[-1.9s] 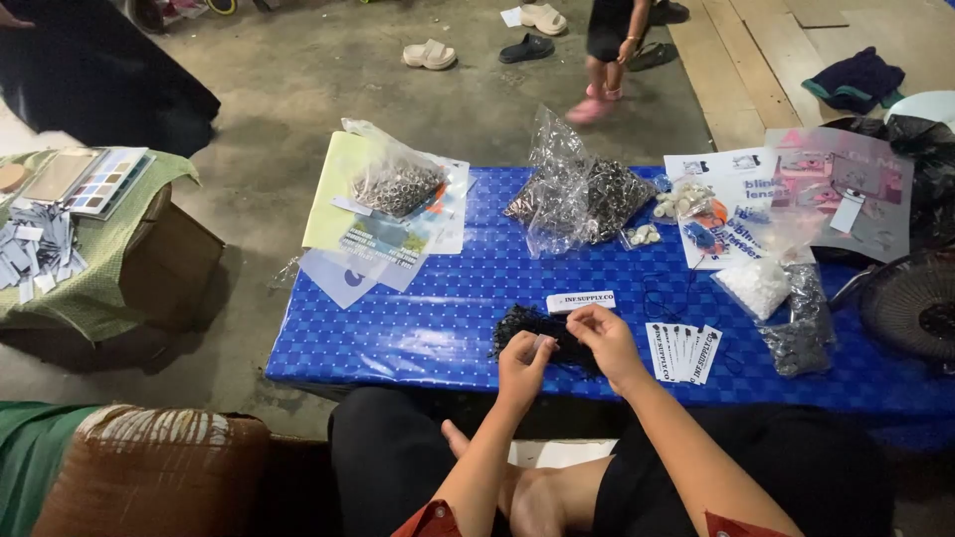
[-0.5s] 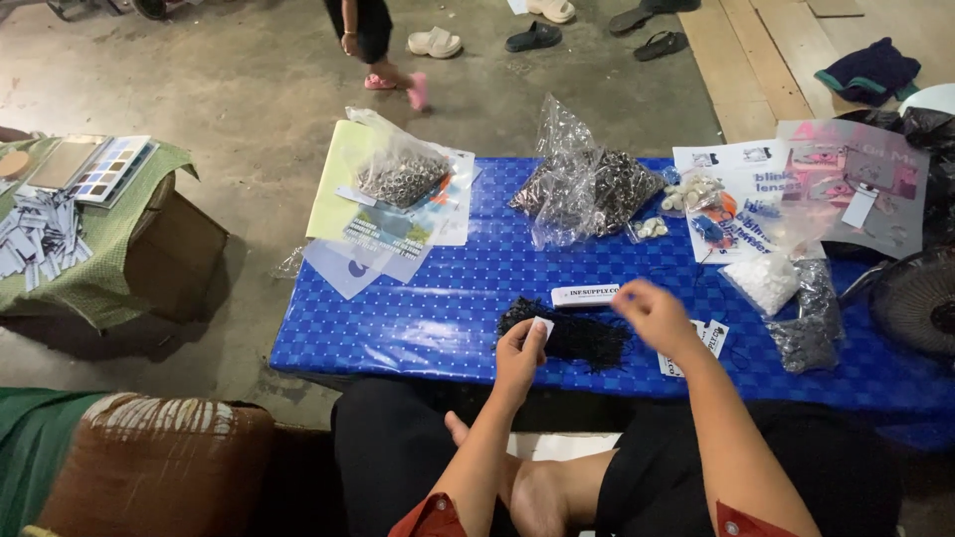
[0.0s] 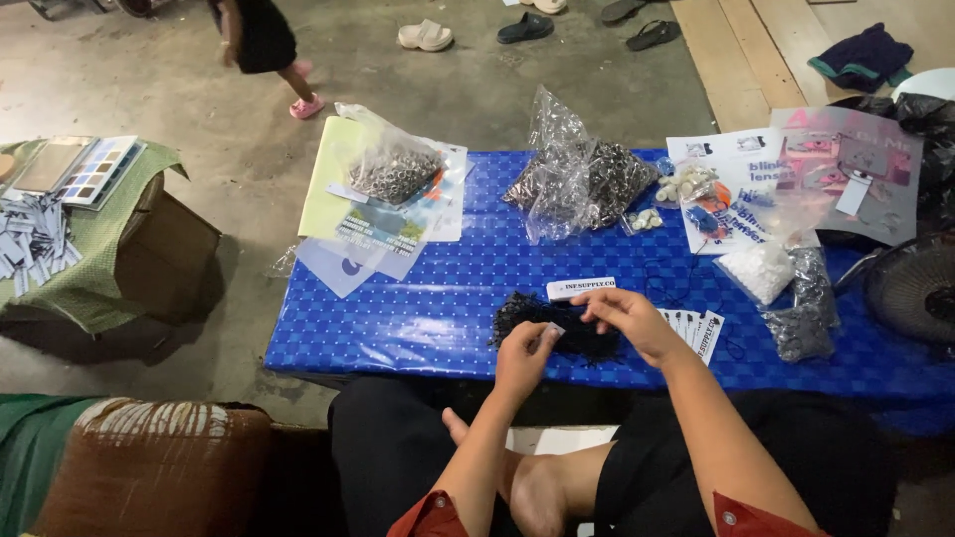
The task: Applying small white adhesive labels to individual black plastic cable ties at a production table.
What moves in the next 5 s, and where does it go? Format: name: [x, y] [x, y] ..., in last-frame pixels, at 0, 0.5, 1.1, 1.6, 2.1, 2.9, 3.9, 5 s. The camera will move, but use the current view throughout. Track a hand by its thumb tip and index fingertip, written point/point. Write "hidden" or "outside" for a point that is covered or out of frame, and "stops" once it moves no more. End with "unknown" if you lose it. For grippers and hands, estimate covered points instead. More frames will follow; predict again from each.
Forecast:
white printed paper tag: [554, 331] [560, 373] [580, 356] [666, 334] [664, 336] [629, 325] [654, 328] [651, 328]
thin black tie cord: [569, 312] [565, 324] [573, 321] [669, 305] [671, 307] [658, 319] [662, 290] [652, 289]
left hand: [556, 332]/[555, 327] [558, 345]/[561, 333] [568, 344]/[564, 326] [558, 344]/[561, 323] [554, 346]/[561, 325] [634, 357]/[625, 308] [655, 350]/[659, 341] [655, 350]/[658, 340]
right hand: [588, 304]/[583, 311] [575, 312]/[573, 309] [577, 333]/[572, 316] [678, 313]/[669, 302] [676, 310]/[673, 307] [662, 314]/[663, 309] [683, 270]/[675, 280] [685, 252]/[680, 248]

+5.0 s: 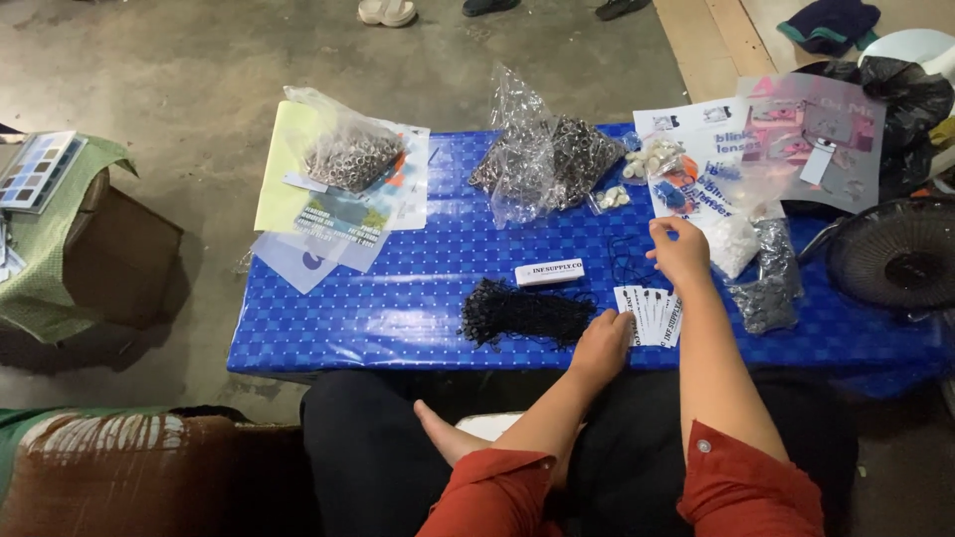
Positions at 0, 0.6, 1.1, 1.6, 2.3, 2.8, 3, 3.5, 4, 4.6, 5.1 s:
white printed paper tag: hidden hidden [551, 263] [499, 320] [493, 328] [435, 323] [433, 323] [451, 334] [489, 352] [491, 343] [497, 353]
left hand: [628, 330]/[631, 319] [581, 364]/[584, 343] [484, 335]/[483, 319] [491, 329]/[487, 314] [485, 332]/[480, 319] [432, 325]/[399, 321] [428, 326]/[408, 327] [434, 329]/[437, 323] [494, 333]/[493, 331] [491, 333]/[488, 321] [499, 338]/[497, 330]
right hand: [653, 230]/[649, 226] [583, 270]/[576, 245] [578, 271]/[571, 253] [522, 326]/[515, 310] [583, 269]/[586, 260] [525, 300]/[519, 295] [498, 328]/[495, 322] [505, 339]/[507, 339] [495, 331]/[489, 327] [507, 326]/[498, 319] [498, 332]/[492, 321]

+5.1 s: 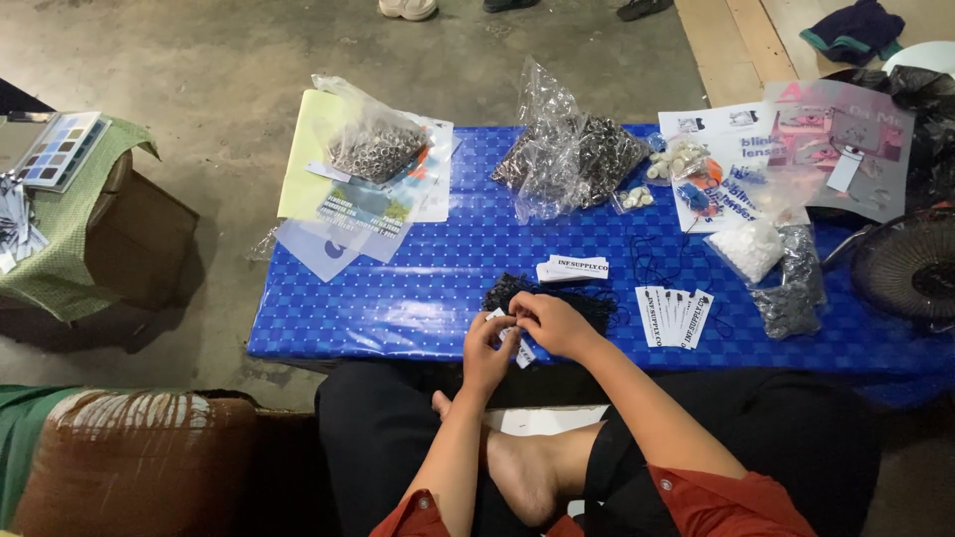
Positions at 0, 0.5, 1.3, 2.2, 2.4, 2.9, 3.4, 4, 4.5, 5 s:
white printed paper tag: [516, 345] [479, 334] [499, 338] [505, 328] [504, 328] [502, 336] [485, 337] [475, 335] [505, 350] [572, 365]
thin black tie cord: [510, 315] [533, 293] [564, 257] [517, 306] [516, 309] [518, 317] [510, 314] [521, 291] [557, 294] [603, 297]
left hand: [518, 330]/[517, 323] [467, 315]/[469, 314] [505, 322]/[503, 313] [523, 330]/[516, 312] [521, 328]/[516, 309] [517, 328]/[517, 318] [499, 330]/[501, 318] [485, 316]/[494, 315] [532, 337]/[537, 328] [579, 355]/[584, 335]
right hand: [519, 323]/[513, 313] [546, 299]/[539, 300] [586, 244]/[582, 240] [518, 309]/[522, 315] [517, 314]/[521, 317] [520, 322]/[520, 320] [521, 315]/[517, 310] [551, 279]/[551, 277] [601, 244]/[607, 242] [628, 237]/[634, 234]

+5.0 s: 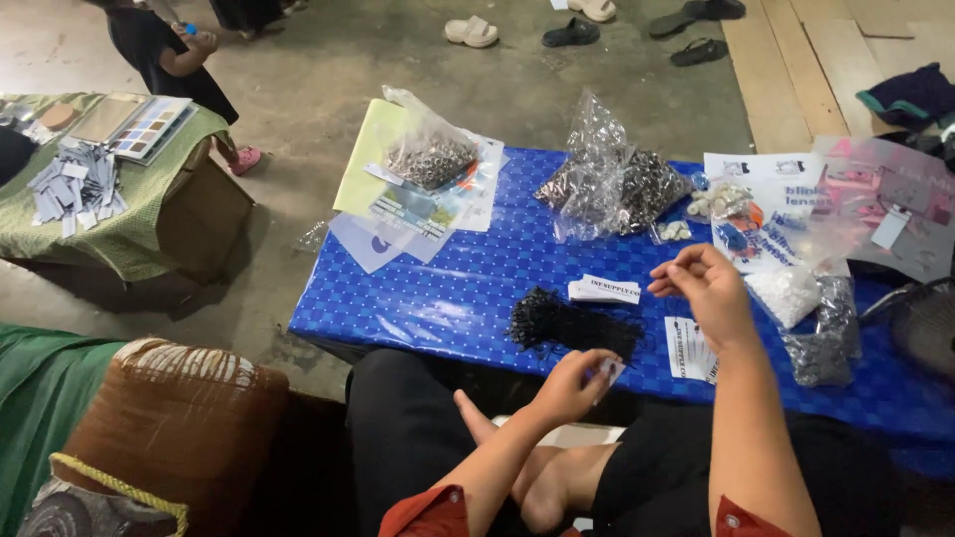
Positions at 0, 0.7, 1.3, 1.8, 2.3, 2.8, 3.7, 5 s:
white printed paper tag: [607, 374] [698, 359] [697, 346] [684, 340] [677, 349] stops
white printed paper tag: [610, 288] [610, 288] [610, 288] [610, 288] [610, 288] [614, 292] [488, 319] [517, 310]
thin black tie cord: [639, 321] [708, 307] [710, 302] [701, 296] hidden hidden hidden hidden
left hand: [608, 374]/[616, 355] [679, 361]/[689, 351] [686, 362]/[693, 351] [684, 389]/[691, 371] [682, 386]/[691, 373] [600, 360]/[612, 350] [481, 325]/[490, 319] [518, 323]/[529, 320]
right hand: [670, 266]/[677, 263] [738, 264]/[742, 263] [745, 267]/[749, 266] [734, 266]/[737, 265] [655, 302]/[651, 280] [639, 306]/[634, 282] [578, 340]/[570, 326] [556, 349]/[559, 353]

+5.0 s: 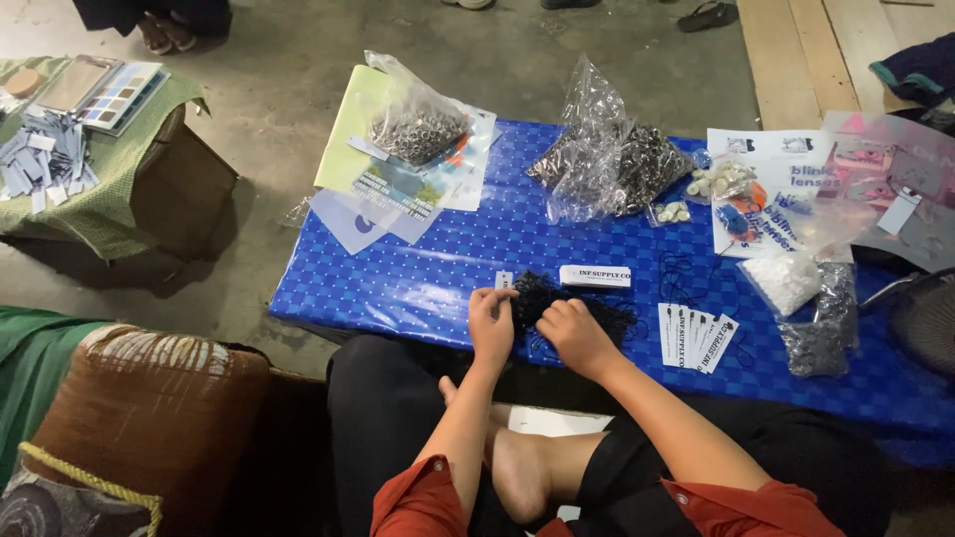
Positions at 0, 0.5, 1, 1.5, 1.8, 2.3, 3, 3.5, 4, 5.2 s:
white printed paper tag: [503, 288] [536, 301] [532, 297] [511, 292] [474, 286] [490, 281] [557, 295] [569, 294] stops
thin black tie cord: hidden [542, 305] [545, 304] [543, 309] [565, 290] [603, 261] [590, 270] [582, 278] stops
left hand: [504, 301]/[515, 298] [547, 318]/[546, 310] [541, 310]/[541, 311] [524, 297]/[522, 302] [486, 286]/[486, 292] [496, 289]/[505, 284] [551, 310]/[548, 272] [558, 315]/[561, 276] [555, 312]/[559, 274] [562, 318]/[568, 278]
right hand: [543, 327]/[546, 331] [552, 309]/[540, 300] [551, 305]/[546, 295] [550, 309]/[546, 299] [572, 289]/[567, 287] [610, 253]/[603, 256] [598, 264]/[602, 261] [587, 282]/[583, 280] stops

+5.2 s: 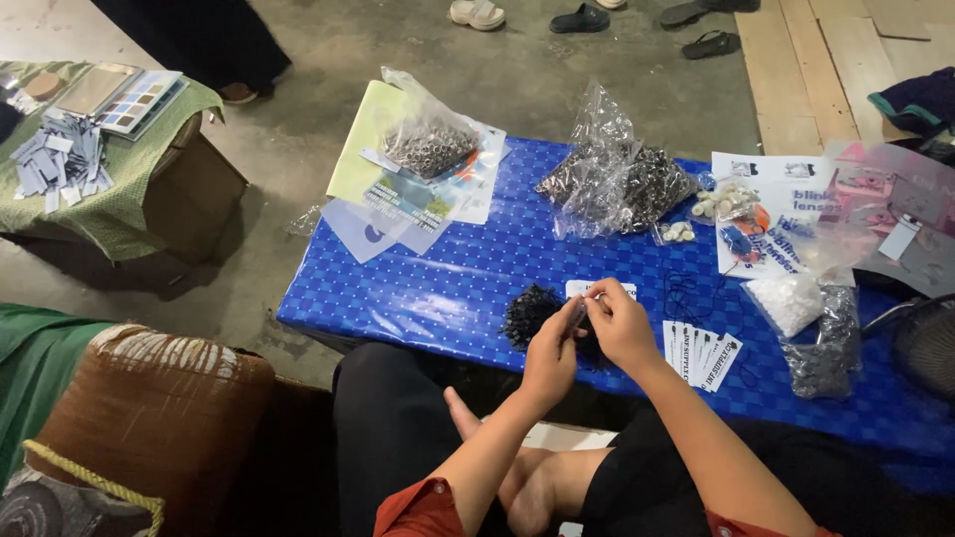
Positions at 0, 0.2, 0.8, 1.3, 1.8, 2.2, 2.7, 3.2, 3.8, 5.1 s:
white printed paper tag: [576, 313] [576, 312] [572, 313] [580, 321] [572, 319] [567, 315] [571, 315] [567, 316] [564, 321] [554, 314]
thin black tie cord: [586, 297] [586, 300] [584, 297] [587, 299] [583, 300] [585, 297] [579, 300] [576, 306] [575, 315] [618, 307]
left hand: [568, 335]/[575, 295] [563, 330]/[579, 296] [568, 326]/[569, 296] [579, 331]/[581, 297] [573, 327]/[577, 297] [567, 326]/[571, 294] [568, 328]/[574, 294] [558, 332]/[570, 290] [571, 326]/[573, 314] [563, 313]/[561, 317]
right hand: [590, 304]/[590, 301] [588, 306]/[589, 302] [587, 299]/[587, 305] [582, 302]/[589, 304] [580, 302]/[589, 302] [584, 298]/[593, 301] [581, 301]/[589, 310] [573, 307]/[572, 311] [573, 312]/[574, 317] [715, 280]/[714, 283]

